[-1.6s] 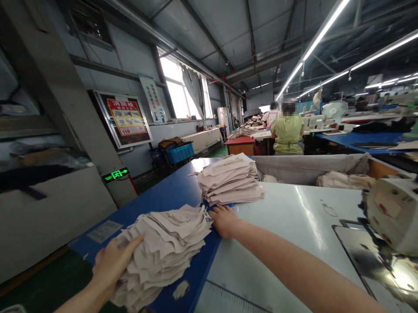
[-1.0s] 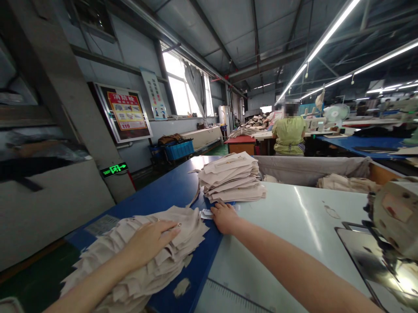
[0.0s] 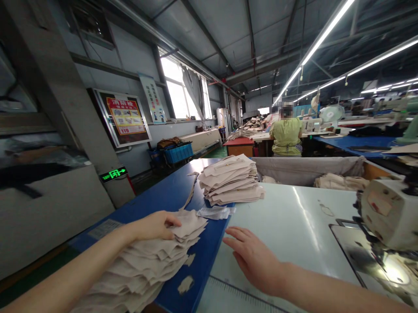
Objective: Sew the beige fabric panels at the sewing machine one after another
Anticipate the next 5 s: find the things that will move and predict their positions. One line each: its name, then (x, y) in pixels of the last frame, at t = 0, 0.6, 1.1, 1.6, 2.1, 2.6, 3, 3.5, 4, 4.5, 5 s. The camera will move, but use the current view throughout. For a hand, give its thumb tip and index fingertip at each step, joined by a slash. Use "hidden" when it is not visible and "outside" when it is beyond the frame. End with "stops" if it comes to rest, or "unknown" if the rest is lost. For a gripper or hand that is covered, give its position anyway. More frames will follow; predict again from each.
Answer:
beige fabric panel with zipper: (175, 223) (184, 206) (196, 184) (327, 274) (297, 265) (314, 273) (315, 273) (315, 273) (315, 273) (315, 273) (327, 270)
small white label: hidden hidden hidden hidden hidden hidden hidden hidden hidden (222, 207) (334, 249)
right hand: (237, 253)/(219, 243) (332, 279)/(314, 267) (336, 283)/(316, 273) outside outside outside (399, 282)/(382, 278) (398, 283)/(383, 274) (400, 284)/(384, 277) (398, 285)/(383, 278) (396, 285)/(384, 295)

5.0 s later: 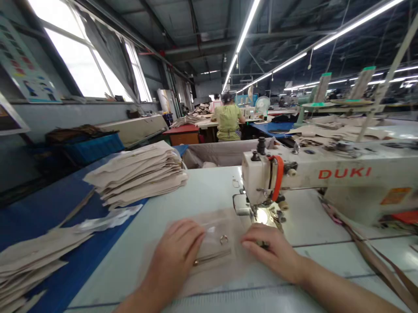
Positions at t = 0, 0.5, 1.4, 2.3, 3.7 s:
beige fabric panel with zipper: (199, 254) (199, 262) (197, 254) (201, 247) (203, 239)
small white label: (210, 230) (251, 232) (244, 232) (251, 235) hidden
left hand: (200, 235)/(205, 235) (250, 241)/(251, 239) (240, 230)/(243, 233) (242, 234)/(250, 240) (245, 233)/(255, 237)
right hand: (245, 244)/(243, 253) (253, 231)/(249, 242) (260, 281)/(250, 264) (261, 286)/(252, 266) (261, 285)/(251, 266)

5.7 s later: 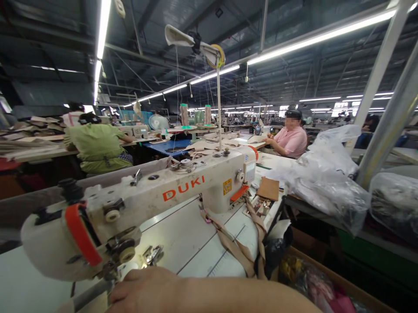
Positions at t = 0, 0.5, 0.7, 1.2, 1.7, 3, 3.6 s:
small white label: hidden hidden hidden outside outside (117, 295) (118, 294)

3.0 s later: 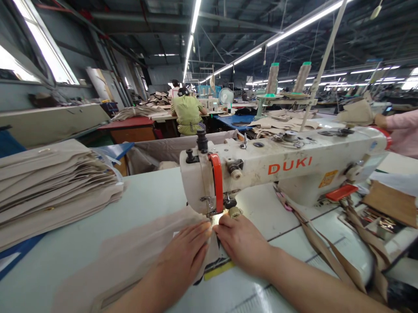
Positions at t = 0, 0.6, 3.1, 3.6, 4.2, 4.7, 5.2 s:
beige fabric panel with zipper: (144, 265) (146, 263) outside outside stops
small thread snips: hidden hidden (205, 250) (205, 257) (205, 260) (206, 258) (207, 254)
left hand: (205, 244)/(214, 230) (206, 243)/(214, 230) outside unknown
right hand: (216, 236)/(216, 237) (217, 235)/(218, 239) (219, 251)/(208, 263) (218, 264)/(210, 267) (215, 266)/(208, 265) stops

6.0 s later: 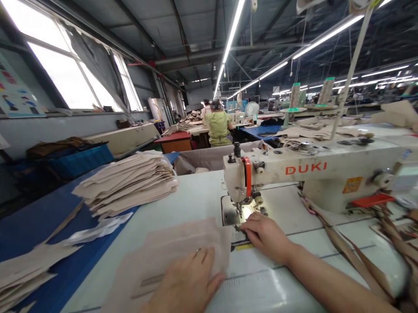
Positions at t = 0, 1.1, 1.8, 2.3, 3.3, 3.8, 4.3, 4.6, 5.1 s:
beige fabric panel with zipper: (171, 265) (193, 251) (188, 254) (188, 254) (188, 252) (186, 253) (186, 250) stops
small white label: hidden hidden hidden (100, 229) (238, 232) stops
small thread snips: (239, 229) (255, 248) hidden hidden hidden hidden hidden hidden hidden
left hand: (218, 274)/(217, 253) (190, 236)/(194, 220) (101, 234)/(107, 234) (95, 227)/(99, 233) (226, 233)/(234, 239) (228, 230)/(233, 236) stops
right hand: (246, 229)/(240, 234) (243, 246)/(240, 255) (243, 245)/(239, 248) (242, 245)/(234, 247) (242, 244)/(240, 248) stops

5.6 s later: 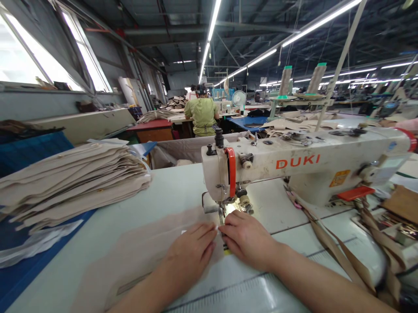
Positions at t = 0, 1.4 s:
beige fabric panel with zipper: (153, 263) (168, 244)
small white label: (217, 229) (225, 215)
left hand: (210, 241)/(219, 233) (221, 227)/(226, 217)
right hand: (223, 237)/(221, 236) (229, 224)/(229, 226)

